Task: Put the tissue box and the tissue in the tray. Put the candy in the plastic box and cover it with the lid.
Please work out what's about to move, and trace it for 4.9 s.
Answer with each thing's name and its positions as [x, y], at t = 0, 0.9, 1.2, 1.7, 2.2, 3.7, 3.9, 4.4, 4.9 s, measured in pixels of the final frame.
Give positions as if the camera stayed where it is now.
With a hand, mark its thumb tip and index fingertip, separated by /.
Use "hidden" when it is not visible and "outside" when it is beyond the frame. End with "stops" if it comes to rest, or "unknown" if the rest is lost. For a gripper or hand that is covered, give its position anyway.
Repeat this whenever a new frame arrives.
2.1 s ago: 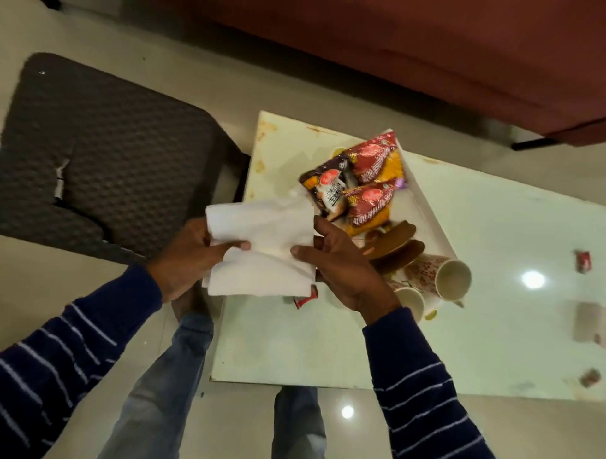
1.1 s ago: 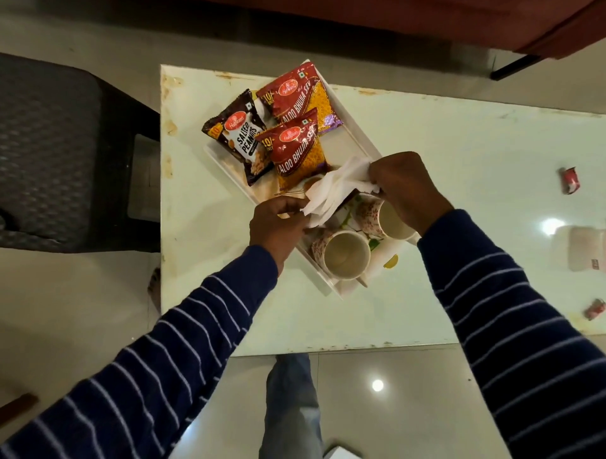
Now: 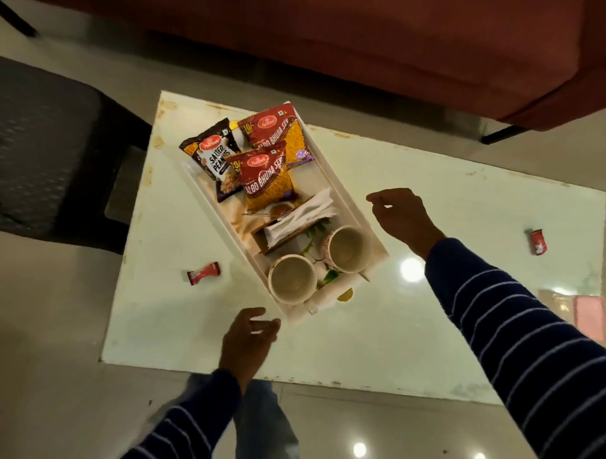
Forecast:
white paper tissues: [301, 219] [301, 219] [301, 219] [319, 229] [391, 259] [415, 269] [431, 272] stops
white serving tray with mugs and snacks: [286, 214] [286, 214] [280, 219] [308, 218] [384, 252] [406, 266] stops
pink plastic lid: [591, 317] [591, 317] [591, 317] [591, 317] [591, 317] [591, 317] [591, 317] [591, 317] outside
left hand: [280, 323]/[267, 313] [321, 327]/[319, 321] [337, 315]/[336, 305] [301, 314]/[305, 308] [296, 255]/[296, 273] [314, 222]/[319, 223] [315, 247]/[323, 242] [375, 376]/[377, 373] [547, 405]/[531, 376]
right hand: [378, 203]/[367, 198] [254, 97]/[248, 100] [226, 116]/[229, 123] [295, 109]/[296, 120] [482, 214]/[472, 213] [521, 286]/[515, 279] [536, 306]/[533, 293] [564, 358]/[585, 341] [582, 335]/outside

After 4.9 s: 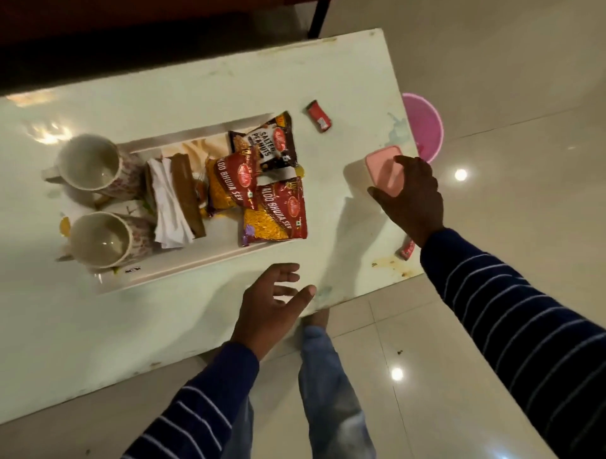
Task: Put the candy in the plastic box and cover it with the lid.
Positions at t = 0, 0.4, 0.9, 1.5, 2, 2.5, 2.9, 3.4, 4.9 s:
clear plastic box: [378, 177] [362, 206] [368, 255] [335, 244] [315, 253] [314, 253] [317, 240] [319, 228] outside
pink plastic lid: [386, 170] [376, 197] [395, 238] [386, 181] [379, 177] stops
red wrapped candy: [406, 249] [406, 249] [406, 249] [406, 249] [397, 248] [351, 233] [313, 231] [314, 221] outside
red wrapped candy: [319, 115] [319, 115] [319, 115] [319, 115] [319, 115] [319, 115] [319, 115] [311, 135] outside
left hand: [320, 284]/[306, 262] [376, 268]/[334, 195] [394, 272]/[363, 215] [362, 273]/[310, 209] [341, 282]/[284, 224] [331, 274]/[283, 228] [339, 263]/[287, 212] [340, 247]/[288, 200] outside
right hand: [373, 190]/[400, 161] [361, 225]/[380, 189] [387, 259]/[389, 226] [402, 183]/[392, 184] [392, 252]/[394, 233] [349, 234]/[350, 211] [336, 154]/[339, 135] [319, 138]/[313, 130] outside

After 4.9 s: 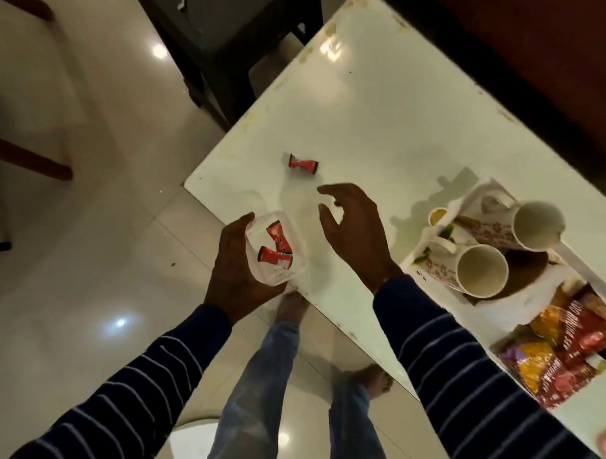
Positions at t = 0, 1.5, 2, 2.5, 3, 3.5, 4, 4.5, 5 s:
clear plastic box: [275, 248] [421, 366] outside outside outside outside outside outside outside
red wrapped candy: [278, 237] [452, 368] outside outside hidden hidden hidden hidden hidden
red wrapped candy: [275, 256] [424, 375] outside outside hidden hidden hidden hidden hidden
red wrapped candy: [303, 164] [420, 387] outside outside hidden hidden hidden hidden hidden
left hand: [295, 283]/[257, 219] [425, 424]/[419, 326] outside/[563, 437] outside/[593, 445] outside outside outside outside outside
right hand: [323, 205]/[322, 187] outside outside outside outside outside outside outside outside

